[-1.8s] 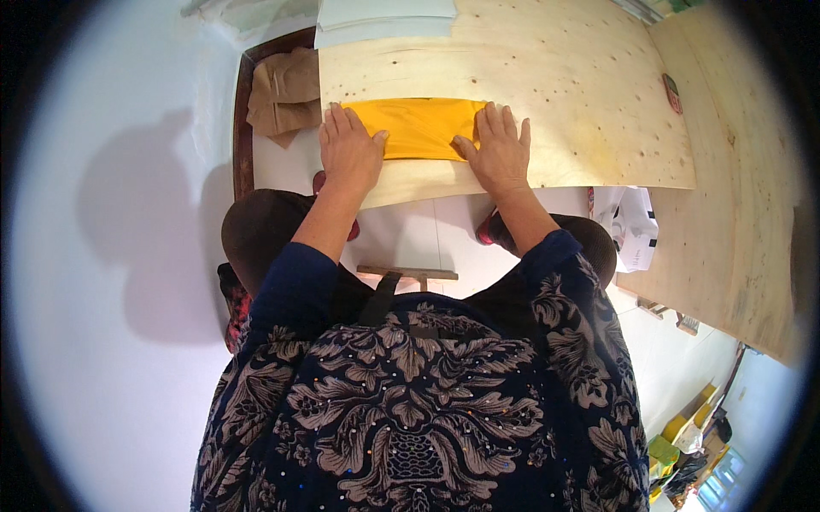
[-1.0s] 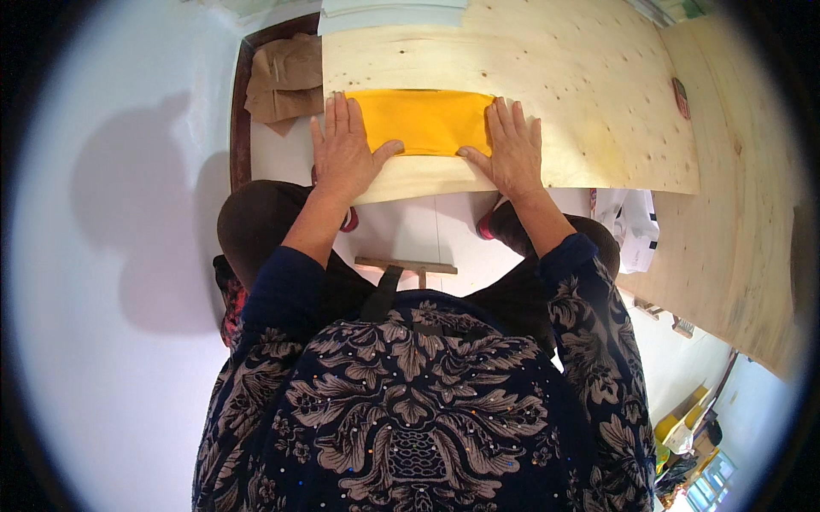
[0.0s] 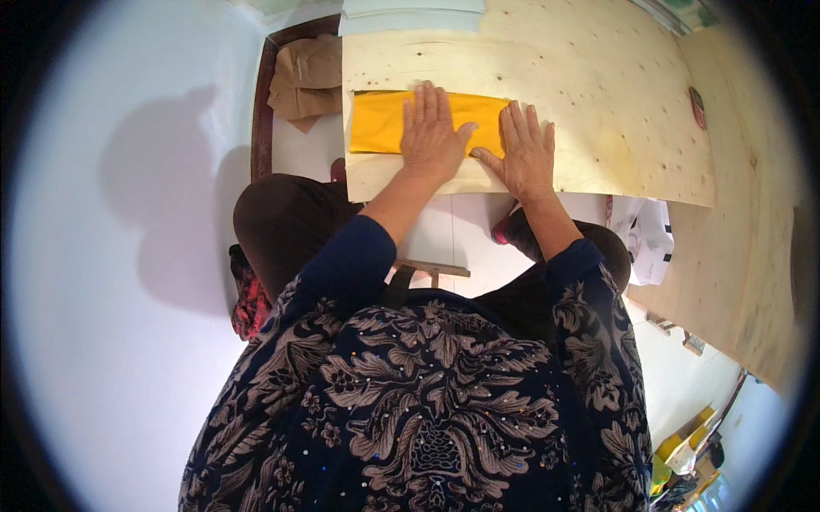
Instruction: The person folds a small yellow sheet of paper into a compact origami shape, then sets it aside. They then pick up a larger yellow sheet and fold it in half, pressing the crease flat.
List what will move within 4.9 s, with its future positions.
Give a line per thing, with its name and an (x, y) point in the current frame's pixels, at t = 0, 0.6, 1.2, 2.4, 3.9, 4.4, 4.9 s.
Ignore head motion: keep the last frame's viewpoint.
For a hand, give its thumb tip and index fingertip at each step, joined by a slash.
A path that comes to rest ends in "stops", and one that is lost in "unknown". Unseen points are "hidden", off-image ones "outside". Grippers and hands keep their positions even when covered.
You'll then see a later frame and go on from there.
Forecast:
left hand: (473, 124)/(438, 87) (451, 132)/(434, 89) (436, 132)/(409, 92) (353, 115)/(322, 91) (430, 193)/(415, 141) (420, 201)/(408, 142) (410, 206)/(412, 148)
right hand: (475, 151)/(507, 110) (472, 150)/(507, 107) (464, 134)/(501, 95) (436, 130)/(466, 98) (473, 136)/(498, 104) (408, 175)/(428, 129) (492, 215)/(514, 192)

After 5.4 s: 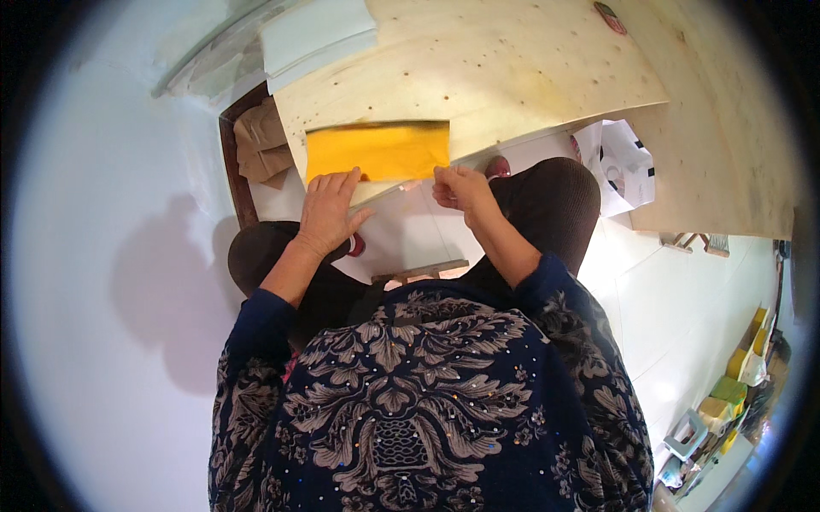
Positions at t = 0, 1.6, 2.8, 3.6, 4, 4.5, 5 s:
large yellow-gold foil paper sheet: (378, 152) (476, 255) (489, 258) (486, 258) (475, 253) (463, 269) (441, 276)
left hand: (366, 213)/(358, 172) (447, 186)/(444, 170) (464, 167)/(461, 156) (470, 170)/(459, 161) (462, 172)/(450, 172) (466, 194)/(459, 190) (459, 189)/(449, 183)
right hand: (436, 168)/(439, 181) (573, 243)/(570, 226) (591, 212)/(577, 215) (603, 221)/(583, 218) (573, 236)/(604, 198) (499, 233)/(510, 226) (481, 213)/(489, 209)

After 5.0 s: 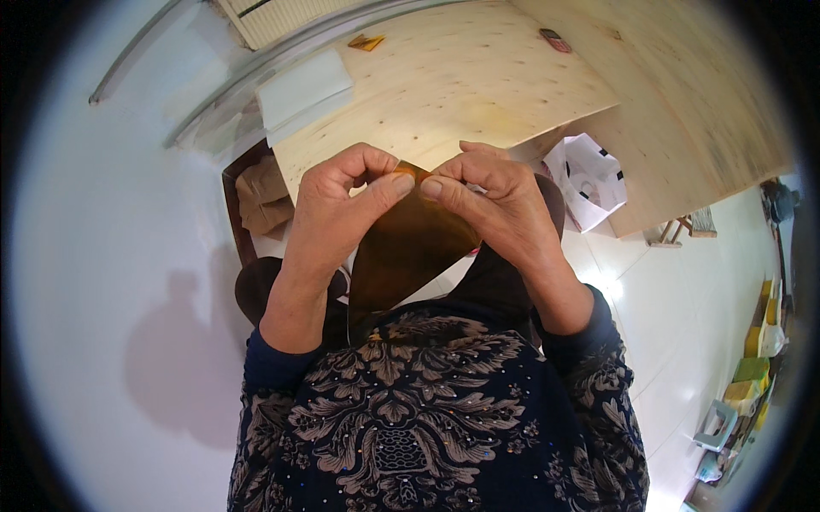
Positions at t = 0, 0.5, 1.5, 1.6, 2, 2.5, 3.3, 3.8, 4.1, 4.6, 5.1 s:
large yellow-gold foil paper sheet: (404, 243) (338, 191) (335, 181) (336, 183) (337, 185) (336, 191) (376, 197) (377, 195) (373, 197) stops
left hand: (404, 174)/(401, 175) (356, 148)/(352, 152) (388, 175)/(381, 149) (388, 177)/(382, 151) (385, 183)/(385, 153) (367, 166)/(364, 141) (316, 214)/(297, 209) (377, 221)/(346, 197) (369, 223)/(337, 200) (361, 222)/(325, 194) (395, 219)/(355, 193)
right hand: (423, 189)/(433, 191) (385, 172)/(388, 158) (362, 209)/(364, 184) (363, 211)/(365, 186) (390, 227)/(393, 193) (365, 147)/(368, 131) (393, 182)/(387, 155) (400, 183)/(396, 158) (399, 184)/(396, 157) (385, 205)/(393, 160) (385, 189)/(387, 156)

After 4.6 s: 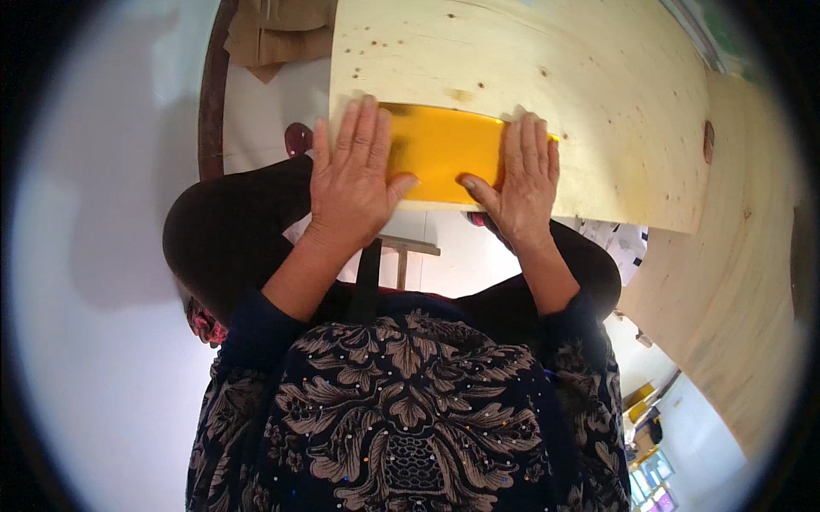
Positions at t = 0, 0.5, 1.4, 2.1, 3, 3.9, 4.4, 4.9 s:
large yellow-gold foil paper sheet: (448, 154) (453, 149) (457, 144) (454, 142) (456, 145) (415, 143) (410, 170) (495, 329)
left hand: (419, 183)/(392, 110) (462, 204)/(438, 137) (450, 154)/(423, 99) (427, 157)/(404, 104) (405, 209)/(434, 173) (417, 184)/(431, 172) (414, 218)/(433, 209) (510, 305)/(514, 276)
right hand: (463, 178)/(514, 126) (476, 155)/(512, 116) (467, 150)/(509, 109) (463, 144)/(507, 112) (468, 184)/(502, 139) (459, 211)/(466, 193) (499, 191)/(470, 184) (551, 315)/(547, 288)

